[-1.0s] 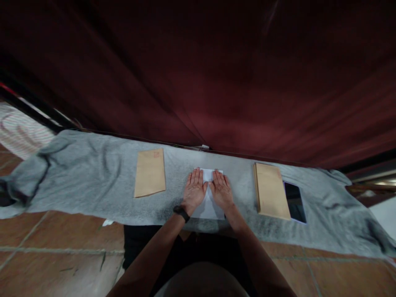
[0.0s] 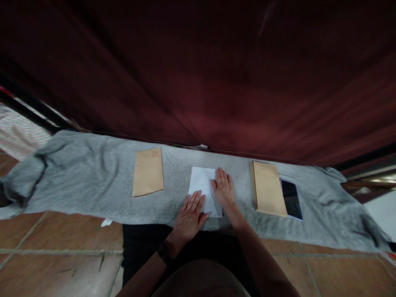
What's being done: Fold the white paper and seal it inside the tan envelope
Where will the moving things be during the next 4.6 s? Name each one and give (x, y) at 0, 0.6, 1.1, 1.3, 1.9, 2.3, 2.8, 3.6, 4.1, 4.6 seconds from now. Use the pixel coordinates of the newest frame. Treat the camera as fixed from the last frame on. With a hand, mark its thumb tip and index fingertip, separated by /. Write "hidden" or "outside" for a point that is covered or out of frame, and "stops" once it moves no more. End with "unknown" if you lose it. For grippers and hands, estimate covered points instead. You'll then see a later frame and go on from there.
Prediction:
white paper: (205, 191) (205, 191) (205, 192) (205, 192) (207, 190) (210, 199) (212, 196) stops
left hand: (207, 215)/(206, 198) (199, 218)/(195, 201) (199, 217)/(200, 202) (201, 218)/(201, 202) (197, 196)/(200, 192) (195, 202)/(196, 200) (193, 198)/(191, 192) (219, 205)/(217, 190) (215, 195)/(210, 180) (204, 194)/(199, 180)
right hand: (213, 182)/(217, 171) (225, 187)/(227, 178) (221, 196)/(220, 193) (218, 198)/(218, 204) (239, 191)/(231, 187) (230, 199)/(227, 196) (232, 195)/(231, 191) (215, 203)/(214, 189) (215, 201)/(213, 188) (213, 195)/(215, 184)

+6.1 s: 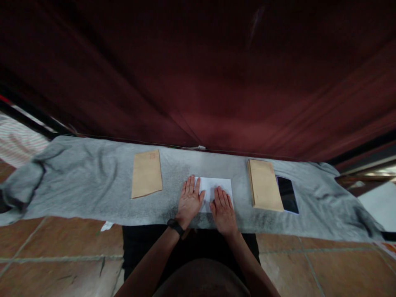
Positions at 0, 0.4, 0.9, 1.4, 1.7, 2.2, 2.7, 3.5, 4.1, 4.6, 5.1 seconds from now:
white paper: (209, 195) (210, 195) (210, 194) (210, 194) (210, 194) (210, 195) (210, 195) (209, 194) (207, 168) (207, 195) (208, 197)
left hand: (203, 192)/(199, 179) (200, 193)/(194, 180) (207, 198)/(205, 183) (209, 194)/(205, 181) (204, 193)/(199, 180) (205, 194)/(200, 180) (202, 193)/(195, 180) (193, 192)/(188, 185) (198, 190)/(200, 187) (199, 217)/(206, 213) (195, 217)/(200, 212)
right hand: (212, 204)/(215, 190) (218, 204)/(225, 190) (220, 205)/(227, 190) (221, 205)/(228, 191) (221, 205)/(227, 191) (210, 207)/(212, 193) (225, 205)/(230, 192) (230, 205)/(234, 191) (233, 204)/(237, 191) (231, 217)/(222, 204) (224, 221)/(217, 216)

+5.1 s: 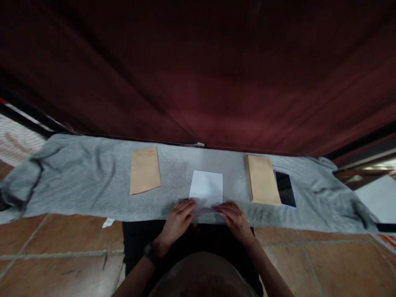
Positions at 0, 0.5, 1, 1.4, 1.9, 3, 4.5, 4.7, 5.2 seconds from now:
left hand: (193, 212)/(199, 208) (193, 207)/(194, 205) (192, 196)/(191, 202) (193, 192)/(191, 196) (194, 185)/(191, 188) (195, 181)/(191, 184) (207, 190)/(203, 177) (202, 191)/(203, 177) (198, 193)/(198, 180)
right hand: (222, 215)/(215, 211) (222, 210)/(219, 209) (221, 198)/(220, 202) (222, 196)/(222, 199) (221, 187)/(223, 190) (213, 184)/(212, 176) (223, 191)/(226, 178) (206, 196)/(207, 182) (211, 197)/(215, 184)

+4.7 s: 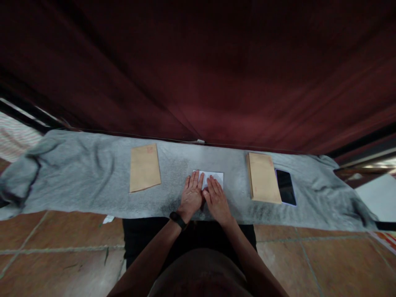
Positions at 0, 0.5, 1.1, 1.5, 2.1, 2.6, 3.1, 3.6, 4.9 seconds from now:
left hand: (203, 188)/(203, 175) (199, 190)/(199, 178) (215, 197)/(214, 183) (213, 197)/(213, 182) (205, 193)/(209, 181) (200, 186)/(199, 174) (201, 187)/(200, 174) (196, 187)/(194, 176) (202, 187)/(195, 176)
right hand: (207, 193)/(208, 179) (211, 195)/(216, 181) (215, 197)/(215, 182) (219, 194)/(222, 181) (206, 189)/(206, 177) (216, 187)/(219, 176) (203, 193)/(206, 181) (214, 193)/(219, 180) (224, 184)/(220, 180)

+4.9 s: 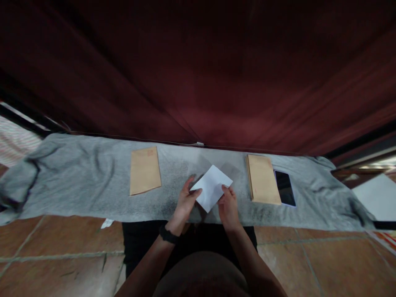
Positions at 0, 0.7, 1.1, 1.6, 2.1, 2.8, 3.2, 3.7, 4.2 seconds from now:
left hand: (202, 189)/(195, 178) (195, 183)/(194, 168) (204, 190)/(204, 178) (204, 195)/(201, 181) (217, 205)/(219, 193) (218, 190)/(221, 180) (214, 211)/(218, 198) (204, 216)/(203, 204) (205, 216)/(205, 204)
right hand: (223, 185)/(219, 182) (222, 193)/(220, 188) (210, 196)/(208, 184) (215, 194)/(217, 182) (221, 195)/(223, 182) (222, 196)/(225, 182) (223, 197)/(224, 182) (198, 204)/(191, 196) (193, 189)/(189, 181)

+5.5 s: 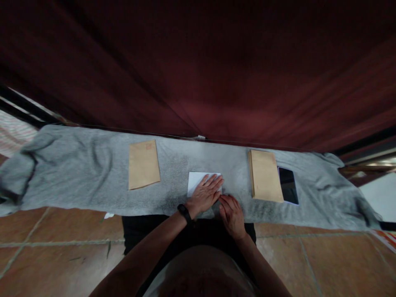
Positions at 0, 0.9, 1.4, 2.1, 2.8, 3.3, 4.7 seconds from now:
left hand: (220, 193)/(224, 182) (219, 192)/(222, 181) (205, 191)/(205, 177) (196, 190)/(194, 175) (196, 198)/(200, 188) (193, 197)/(203, 188) (196, 184)/(197, 188)
right hand: (221, 207)/(216, 198) (220, 207)/(216, 198) (222, 206)/(218, 196) (209, 197)/(210, 184) (216, 198)/(218, 184) (217, 198)/(218, 184) (223, 176)/(221, 168)

